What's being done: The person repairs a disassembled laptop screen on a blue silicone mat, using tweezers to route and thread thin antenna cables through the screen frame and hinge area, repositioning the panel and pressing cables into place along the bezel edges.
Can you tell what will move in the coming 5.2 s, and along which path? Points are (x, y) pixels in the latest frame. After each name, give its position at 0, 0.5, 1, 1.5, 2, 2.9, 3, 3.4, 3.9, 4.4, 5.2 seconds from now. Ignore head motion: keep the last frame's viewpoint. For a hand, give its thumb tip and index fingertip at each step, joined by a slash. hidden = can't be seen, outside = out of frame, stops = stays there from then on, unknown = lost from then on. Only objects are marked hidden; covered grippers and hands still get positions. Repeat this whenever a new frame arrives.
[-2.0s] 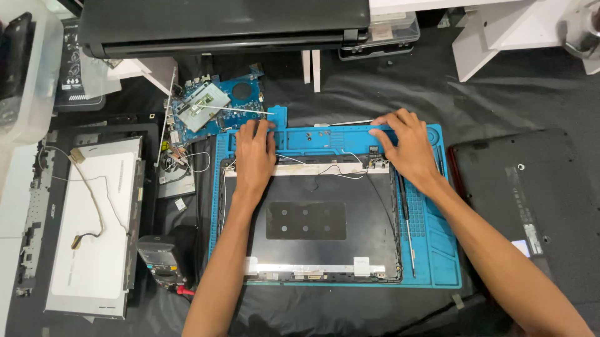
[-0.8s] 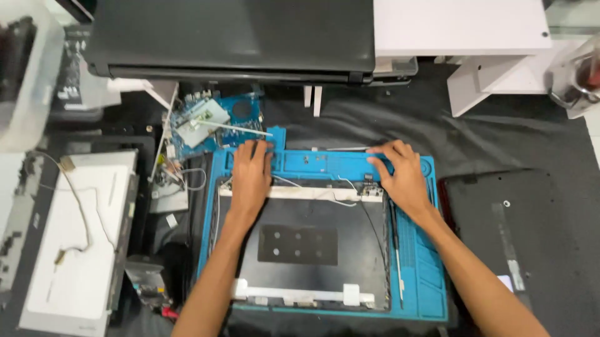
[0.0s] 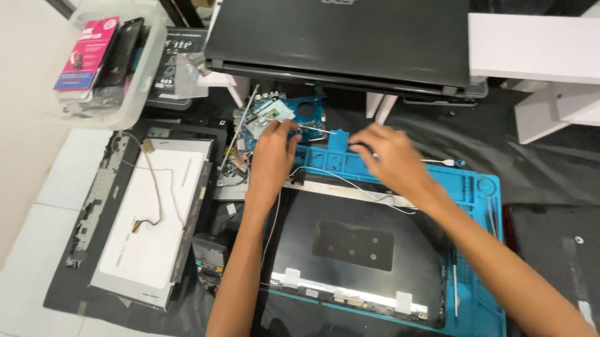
black laptop screen back cover: (354, 247) (354, 247) (354, 247) (354, 247) (354, 247) (354, 247) (354, 247) (354, 247) (354, 247) (346, 233) (371, 220)
metal hinge with long thin bracket: (310, 128) (282, 111) (378, 164) (472, 139) (474, 154) stops
black-handled screwdriver: (455, 267) (455, 267) (455, 267) (455, 267) (455, 267) (469, 220) (473, 224) (546, 221) (553, 248) stops
left hand: (296, 135)/(294, 127) (285, 148)/(284, 146) (308, 147)/(305, 144) (393, 191)/(389, 181) (400, 196)/(401, 182) (458, 249)/(460, 258) (466, 257)/(468, 262) (370, 188)/(369, 176) (365, 209)/(369, 177) (376, 205)/(365, 175) (375, 183)/(357, 165)
right hand: (355, 149)/(355, 142) (301, 115)/(301, 114) (415, 180)/(416, 177) (497, 164)/(502, 154) (450, 230)/(461, 204) (488, 210)/(493, 201) (486, 217)/(483, 202) (545, 217)/(557, 208) (433, 257)/(447, 228) (427, 286)/(429, 245) (464, 221)/(478, 216)

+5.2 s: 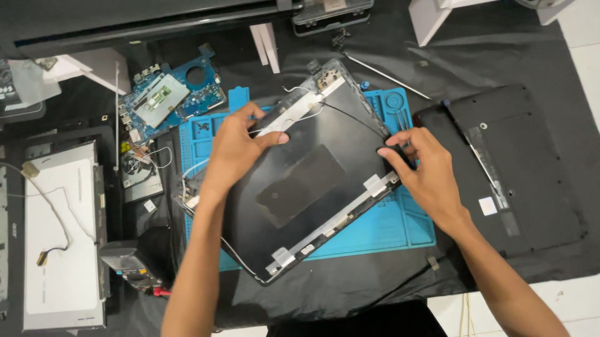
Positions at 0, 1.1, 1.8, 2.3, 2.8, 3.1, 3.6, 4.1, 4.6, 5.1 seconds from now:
black laptop screen back cover: (295, 178) (300, 173) (312, 179) (313, 183) (315, 187) (311, 189) (310, 191) stops
thin white antenna cable: (199, 165) (199, 165) (199, 165) (220, 147) (194, 157) (182, 165) (173, 173) (189, 179) (253, 191) (242, 210)
left hand: (287, 138)/(265, 124) (301, 131)/(271, 114) (303, 129)/(293, 113) (294, 127)/(290, 123) (283, 134)/(286, 118) (283, 140)/(283, 120) (267, 143)/(270, 116) (235, 171)/(229, 170) (255, 269)/(251, 259) (257, 283)/(248, 277)
right hand: (382, 152)/(394, 143) (379, 135)/(390, 123) (419, 111)/(426, 107) (360, 140)/(365, 119) (309, 128)/(312, 124) (297, 134)/(300, 121) (284, 143)/(286, 134) (311, 120)/(320, 119) (384, 92)/(380, 90) (348, 105)/(351, 103)

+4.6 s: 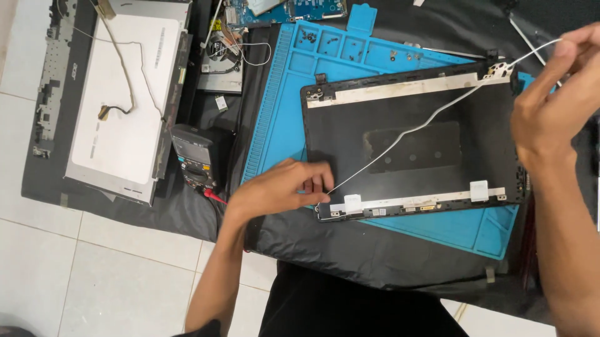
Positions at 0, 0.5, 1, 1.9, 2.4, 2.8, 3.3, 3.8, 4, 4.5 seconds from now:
black laptop screen back cover: (412, 146) (412, 146) (412, 146) (422, 138) (428, 142) (386, 168) (439, 196) (458, 181) (453, 185) (452, 188)
metal tweezers: (532, 134) (532, 134) (532, 134) (532, 134) (532, 134) (532, 134) (530, 158) (599, 169) (573, 170) (566, 154)
thin white antenna cable: (439, 112) (438, 127) (435, 127) outside outside outside outside outside outside outside
left hand: (329, 201)/(326, 191) (321, 216)/(314, 207) (320, 213)/(318, 208) (328, 211)/(300, 170) (298, 134)/(292, 112) (359, 55)/(357, 37) (405, 63)/(405, 42) (428, 53)/(447, 51) (427, 50)/(443, 54) (432, 52)/(451, 55)
right hand: (566, 63)/(558, 58) (516, 63)/(521, 61) (490, 74)/(496, 76) (427, 82)/(450, 53) (507, 92)/(504, 93) (481, 190)/(477, 190) (533, 167)/(543, 164) (588, 163)/(597, 159) (545, 168)/(557, 160) outside

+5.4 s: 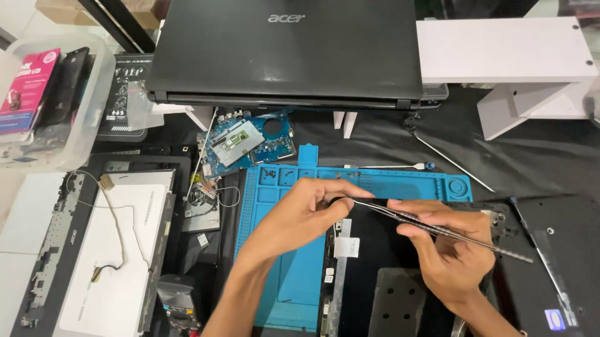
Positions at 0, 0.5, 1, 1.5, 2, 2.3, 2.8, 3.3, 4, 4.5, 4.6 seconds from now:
black laptop screen back cover: (405, 290) (409, 292) (410, 291) (411, 291) (409, 292) (407, 292) (403, 289) (401, 287) (398, 287) (392, 289) (390, 289)
metal tweezers: (442, 231) (449, 236) (437, 234) (436, 232) (445, 223) (444, 227) (453, 244) (446, 247) (442, 233) (440, 248) (446, 253)
thin white antenna cable: (370, 206) (381, 210) (381, 223) (384, 228) (394, 213) (388, 205) (388, 205) (383, 204) (384, 201) (378, 207) (381, 209)
left hand: (349, 207)/(369, 200) (352, 208)/(371, 203) (357, 210)/(373, 203) (355, 212)/(374, 205) (357, 218)/(371, 206) (360, 213)/(369, 204) (356, 208)/(363, 203) (353, 207)/(360, 200) (355, 209)/(354, 200) (353, 209)/(349, 202) (353, 209)/(347, 207)
right hand: (403, 227)/(432, 217) (401, 228)/(424, 218) (387, 230)/(411, 221) (387, 229)/(411, 219) (396, 220)/(421, 213) (396, 217)/(421, 210) (401, 233)/(419, 218) (395, 232)/(414, 221) (396, 221)/(410, 210) (388, 235)/(404, 223) (392, 237)/(409, 225)

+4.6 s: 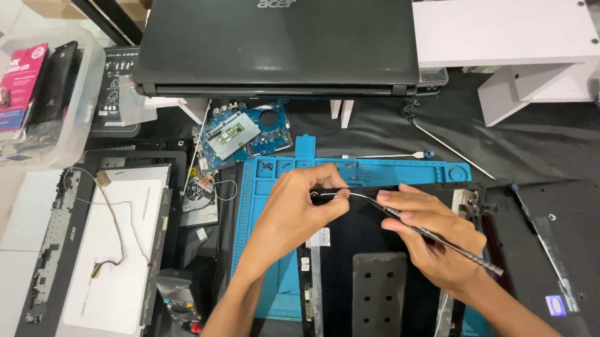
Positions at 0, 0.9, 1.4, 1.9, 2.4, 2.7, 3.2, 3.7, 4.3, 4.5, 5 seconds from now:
black laptop screen back cover: (382, 278) (383, 279) (382, 277) (380, 276) (377, 278) (374, 279) (370, 282) (371, 282) (368, 282) (367, 281) (366, 276)
metal tweezers: (439, 240) (438, 225) (439, 227) (439, 221) (444, 215) (445, 222) (441, 229) (440, 231) (435, 209) (436, 217) (435, 215)
thin white antenna cable: (366, 198) (367, 193) (366, 192) (368, 190) (371, 191) (373, 193) (372, 197) (374, 200) (370, 198) (372, 197) (378, 196)
left hand: (343, 198)/(337, 196) (345, 199)/(336, 195) (342, 198)/(347, 185) (340, 198)/(343, 184) (350, 195)/(333, 192) (350, 195)/(333, 193) (347, 201)/(340, 192) (354, 199)/(338, 194) (357, 201)/(344, 191) (356, 199)/(342, 191) (353, 199)/(353, 186)
right hand: (384, 225)/(401, 212) (388, 212)/(408, 202) (394, 215)/(414, 206) (394, 209)/(408, 200) (400, 207)/(417, 201) (400, 212)/(417, 204) (392, 217)/(409, 208) (390, 222)/(408, 214) (391, 206)/(410, 198) (393, 210)/(415, 201) (396, 207)/(413, 201)

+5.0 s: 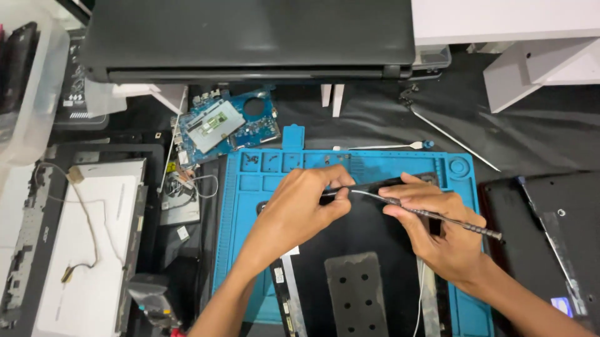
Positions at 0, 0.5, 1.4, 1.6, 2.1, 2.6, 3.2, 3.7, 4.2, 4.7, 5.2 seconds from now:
black laptop screen back cover: (359, 283) (357, 279) (347, 285) (346, 286) (347, 288) (348, 289) (347, 289) (362, 267) (390, 213) (389, 205) (376, 203)
metal tweezers: (436, 216) (437, 213) (442, 210) (439, 215) (442, 215) (441, 207) (489, 205) outside (599, 204) (345, 204) (329, 197)
thin white antenna cable: (373, 195) (373, 196) (385, 204) (383, 204) (383, 204) (390, 212) (384, 227) (387, 231) (384, 171) stops
left hand: (346, 198)/(346, 183) (346, 198)/(355, 183) (344, 197)/(339, 193) (343, 200)/(338, 197) (348, 200)/(341, 198) (359, 197)/(333, 199) (352, 194)/(351, 187) (316, 168)/(320, 167) (282, 201)/(284, 185) (287, 214)/(282, 189) (275, 228)/(267, 192)
right hand: (393, 207)/(412, 201) (393, 210)/(410, 199) (393, 205)/(412, 197) (388, 214)/(407, 202) (393, 211)/(411, 199) (397, 205)/(417, 194) (430, 200)/(460, 189) outside/(572, 221) outside (341, 216)/(337, 196) (325, 203)/(324, 192)

